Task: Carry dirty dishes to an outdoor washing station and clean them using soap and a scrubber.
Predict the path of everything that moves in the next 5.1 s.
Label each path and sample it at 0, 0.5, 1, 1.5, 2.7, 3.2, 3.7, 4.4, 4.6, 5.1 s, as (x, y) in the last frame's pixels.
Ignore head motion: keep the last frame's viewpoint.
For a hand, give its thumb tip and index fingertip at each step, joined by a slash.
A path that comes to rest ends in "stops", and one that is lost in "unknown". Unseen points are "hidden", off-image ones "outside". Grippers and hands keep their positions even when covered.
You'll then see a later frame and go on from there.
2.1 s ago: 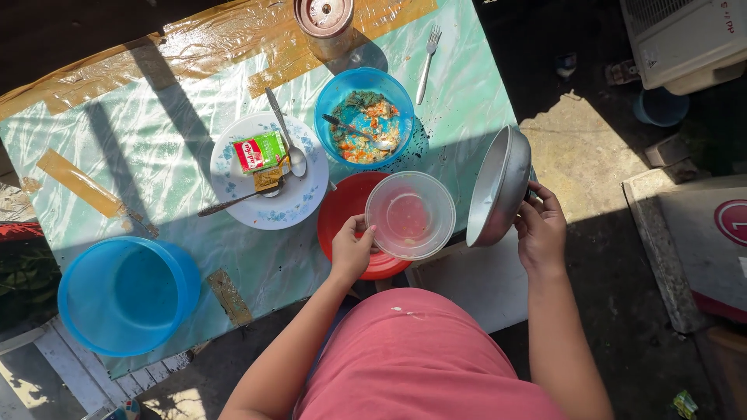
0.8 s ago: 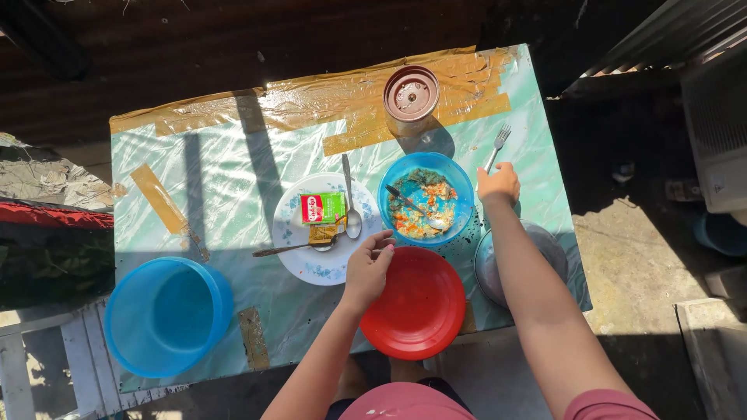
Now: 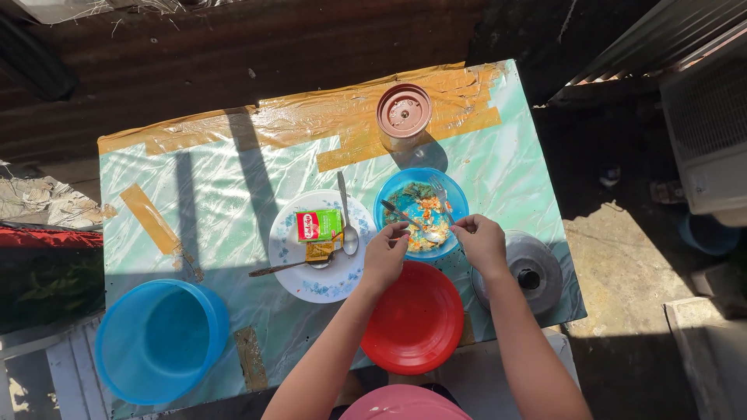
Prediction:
metal fork: (445, 207) (414, 214) (427, 227) (436, 221) (203, 309) (195, 322) (195, 322) (195, 322) (195, 322) hidden
blue bowl with food scraps: (420, 212) (422, 211) (436, 222) (433, 222) (132, 360) (131, 356) (131, 356) (131, 356) (131, 356) hidden
red plastic plate: (411, 317) (411, 317) (413, 320) (379, 355) outside outside (303, 262) (316, 245) (295, 256) (121, 369)
left hand: (405, 236)/(407, 223) (365, 304)/(367, 293) (372, 335)/(372, 326) (331, 380)/(335, 361) outside outside (280, 287)/(283, 278) (270, 263)/(285, 253) (248, 279)/(264, 266) (77, 417)/(104, 384)
right hand: (454, 227)/(459, 225) (457, 230)/(472, 217) (472, 247)/(473, 242) (485, 246)/(486, 234) (182, 329)/(187, 305) (277, 320)/(277, 300) (378, 239)/(386, 224) (359, 221)/(357, 216) (342, 227)/(341, 223) (183, 296)/(192, 292)

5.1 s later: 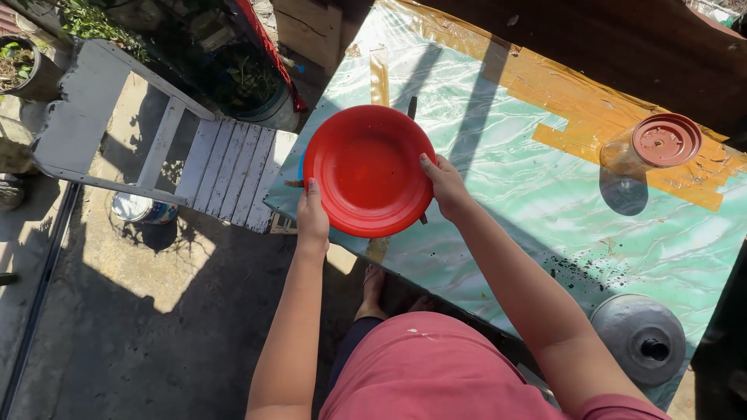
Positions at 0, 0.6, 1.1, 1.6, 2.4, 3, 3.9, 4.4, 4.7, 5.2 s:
red plastic plate: (370, 170) (353, 165) (349, 169) (363, 168) (547, 297) outside outside outside outside outside
left hand: (309, 179)/(319, 172) (301, 173)/(305, 184) (286, 172)/(308, 176) (295, 161)/(320, 160) (516, 211)/(526, 228) outside outside outside outside outside
right hand: (425, 154)/(417, 156) (400, 156)/(397, 159) (398, 148)/(395, 148) (421, 156)/(410, 153) (614, 379)/(597, 343) outside outside outside outside outside

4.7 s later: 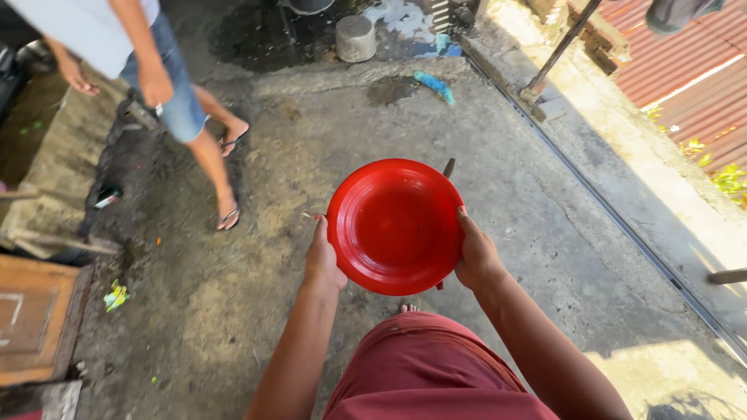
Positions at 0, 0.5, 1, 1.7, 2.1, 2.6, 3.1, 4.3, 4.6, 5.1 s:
red plastic plate: (396, 226) (405, 114) (361, 11) outside outside outside outside outside outside outside
left hand: (318, 217)/(343, 213) (341, 105)/(359, 110) outside/(322, 10) outside outside outside outside outside outside outside
right hand: (466, 211)/(445, 213) (462, 96)/(445, 107) outside/(395, 8) outside outside outside outside outside outside outside

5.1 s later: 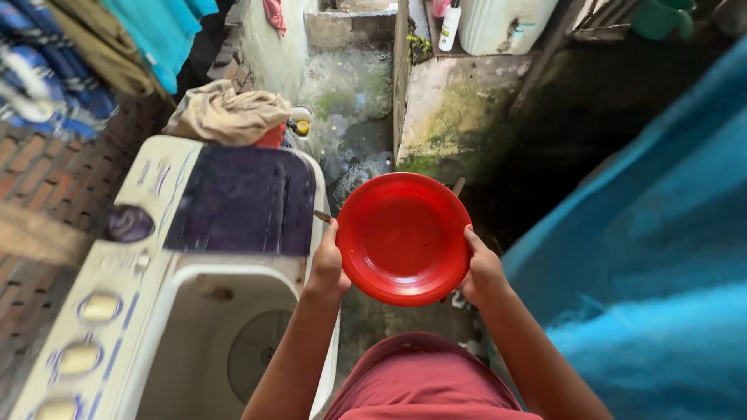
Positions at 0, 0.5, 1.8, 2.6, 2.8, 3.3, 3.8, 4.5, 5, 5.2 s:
red plastic plate: (404, 238) (391, 108) outside outside outside outside outside outside outside outside
left hand: (333, 222)/(354, 214) (337, 100)/(353, 95) outside outside outside outside outside outside outside outside
right hand: (470, 230)/(449, 223) (436, 91)/(421, 92) outside outside outside outside outside outside outside outside

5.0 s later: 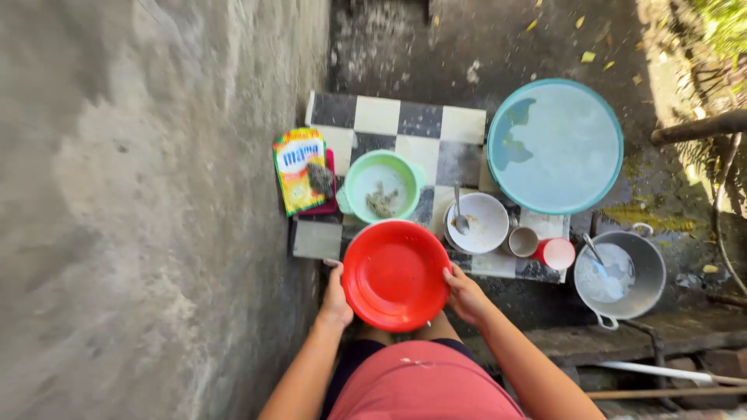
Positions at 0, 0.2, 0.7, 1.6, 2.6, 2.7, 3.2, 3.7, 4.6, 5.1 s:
red plastic plate: (396, 275) (390, 269) (368, 254) (350, 231) stops
beige mug: (522, 241) (522, 241) (522, 241) (522, 241) (522, 241) (522, 241) (510, 234) (427, 214) stops
red cup with white inside: (554, 253) (554, 253) (554, 253) (554, 253) (554, 253) (554, 253) (541, 252) (455, 234) stops
large teal basin: (554, 146) (554, 146) (554, 146) (554, 146) (554, 146) (554, 146) (554, 146) (554, 146) (557, 148) (557, 163)
left hand: (339, 263)/(361, 258) (337, 262)/(355, 257) (313, 258)/(327, 252) (390, 298)/(394, 298) (454, 225)/(450, 220) (482, 233)/(476, 228) (502, 234)/(495, 221) (422, 220)/(417, 213) (510, 184)/(504, 182) (508, 205)/(505, 206)
right hand: (445, 268)/(435, 259) (434, 262)/(429, 253) (409, 242)/(407, 230) (495, 248)/(496, 245) (512, 218)/(512, 207) (559, 232)/(568, 220) (555, 252)/(550, 237) (466, 235)/(460, 221) (550, 207)/(562, 202) (549, 228)/(560, 221)

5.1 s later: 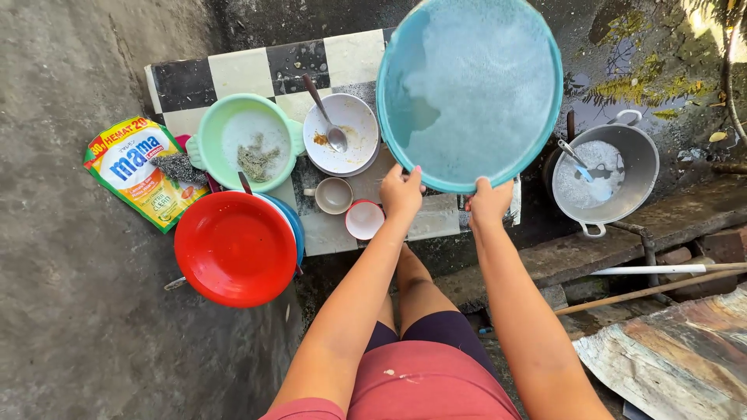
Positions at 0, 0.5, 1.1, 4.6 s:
large teal basin: (469, 93) (469, 159) stops
left hand: (418, 168)/(417, 168) (416, 225)/(415, 230) (386, 250)/(385, 236) (294, 79)/(291, 72)
right hand: (480, 180)/(494, 166) (477, 236)/(488, 233) (468, 268)/(470, 254) unknown

